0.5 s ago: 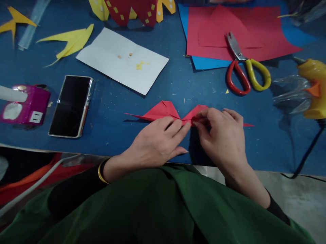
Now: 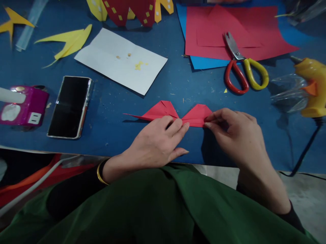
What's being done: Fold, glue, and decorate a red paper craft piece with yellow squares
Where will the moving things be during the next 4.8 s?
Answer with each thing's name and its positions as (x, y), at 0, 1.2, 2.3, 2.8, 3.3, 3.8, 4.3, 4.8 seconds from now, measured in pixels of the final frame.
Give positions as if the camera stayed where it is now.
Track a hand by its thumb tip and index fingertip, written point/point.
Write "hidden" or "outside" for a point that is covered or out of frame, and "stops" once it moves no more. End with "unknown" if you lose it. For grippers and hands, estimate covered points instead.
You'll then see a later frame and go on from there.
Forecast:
left hand: (187, 151)/(188, 124) (187, 149)/(189, 124) (183, 141)/(186, 122) (168, 120)/(166, 122) (156, 117)/(149, 121) (143, 119)/(144, 117) (175, 148)/(172, 122) (142, 144)/(137, 117)
right hand: (209, 121)/(208, 123) (231, 130)/(238, 117) (203, 147)/(209, 123) (175, 145)/(180, 124) (175, 145)/(178, 124) (175, 145)/(177, 124) (183, 146)/(179, 123) (184, 146)/(179, 122)

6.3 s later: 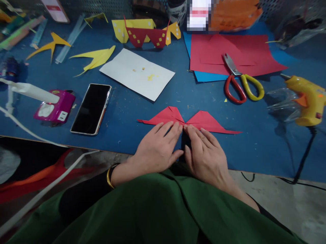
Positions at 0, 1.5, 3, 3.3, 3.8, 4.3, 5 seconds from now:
folded red paper glasses: (185, 124) (184, 122) (183, 123) (185, 123) (184, 124) (185, 121) (185, 116)
left hand: (183, 149)/(181, 127) (181, 149)/(184, 126) (182, 153)/(183, 127) (171, 150)/(170, 126) (161, 153)/(152, 123) (165, 133)/(161, 116) (181, 137)/(183, 120)
right hand: (185, 146)/(186, 127) (183, 145)/(185, 125) (183, 144)/(184, 126) (207, 143)/(208, 125) (225, 140)/(227, 125) (222, 125)/(223, 120) (185, 133)/(187, 117)

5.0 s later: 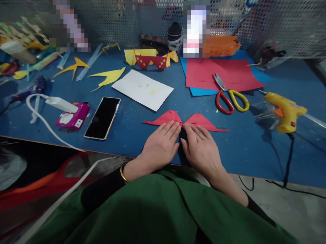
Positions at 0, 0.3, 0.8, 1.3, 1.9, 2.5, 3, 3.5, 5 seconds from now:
left hand: (180, 142)/(182, 128) (177, 142)/(175, 126) (163, 141)/(155, 121) (174, 143)/(177, 125) (178, 142)/(178, 125) (152, 135)/(150, 121) (177, 145)/(172, 123) (175, 138)/(174, 123) (159, 134)/(155, 119)
right hand: (183, 138)/(184, 125) (196, 139)/(198, 126) (213, 139)/(218, 126) (178, 140)/(178, 126) (193, 136)/(194, 126) (208, 135)/(210, 125) (187, 139)/(190, 124) (196, 135)/(198, 124) (214, 141)/(222, 128)

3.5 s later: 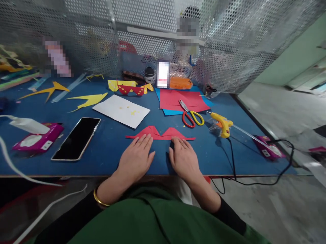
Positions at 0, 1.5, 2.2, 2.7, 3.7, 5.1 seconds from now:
left hand: (153, 152)/(152, 139) (139, 150)/(136, 137) (157, 153)/(157, 139) (133, 152)/(126, 138) (157, 155)/(152, 141) (166, 150)/(168, 150)
right hand: (171, 148)/(172, 138) (185, 151)/(190, 140) (162, 151)/(165, 139) (188, 151)/(191, 140) (171, 140)/(172, 144) (223, 130)/(229, 132)

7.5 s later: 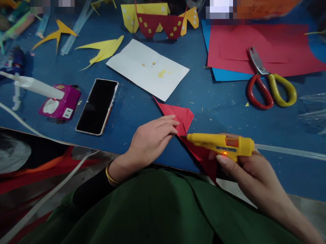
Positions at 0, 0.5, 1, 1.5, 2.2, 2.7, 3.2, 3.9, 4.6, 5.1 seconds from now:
yellow hot glue gun: (225, 145) (225, 145) (226, 146) (227, 146) (227, 146) (226, 146) (229, 148) (247, 151) outside outside
left hand: (171, 132)/(177, 135) (171, 132)/(177, 135) (171, 132)/(177, 135) (171, 132)/(177, 135) (172, 132)/(177, 136) (172, 131)/(178, 136) (172, 131)/(178, 136) (180, 129)/(179, 133) (177, 128)/(178, 130) (180, 130)/(178, 130)
right hand: (217, 154)/(208, 153) (216, 154)/(210, 158) (217, 155)/(216, 166) (216, 155)/(215, 166) (216, 155)/(217, 167) (215, 155)/(217, 166) (219, 157)/(219, 168) (234, 161)/(222, 157) (311, 146)/(310, 139) outside

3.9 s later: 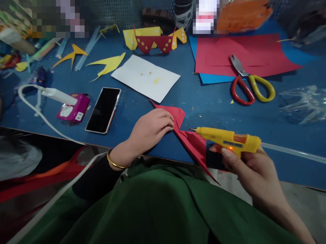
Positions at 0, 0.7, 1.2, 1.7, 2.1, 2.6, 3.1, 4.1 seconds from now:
folded red paper glasses: (180, 132) (178, 130) (178, 129) (184, 124) stops
yellow hot glue gun: (232, 141) (318, 121) (325, 88) outside stops
left hand: (173, 126)/(173, 130) (171, 124)/(172, 127) (173, 125)/(172, 126) (177, 124)/(176, 126) (176, 132)/(178, 128) (176, 134)/(178, 127) (182, 143)/(183, 127) (184, 145)/(184, 127)
right hand: (220, 149)/(212, 149) (285, 133)/(287, 128) outside (317, 106)/outside (182, 142)/(179, 128) (185, 141)/(186, 127) (185, 142)/(185, 128) (190, 145)/(191, 129)

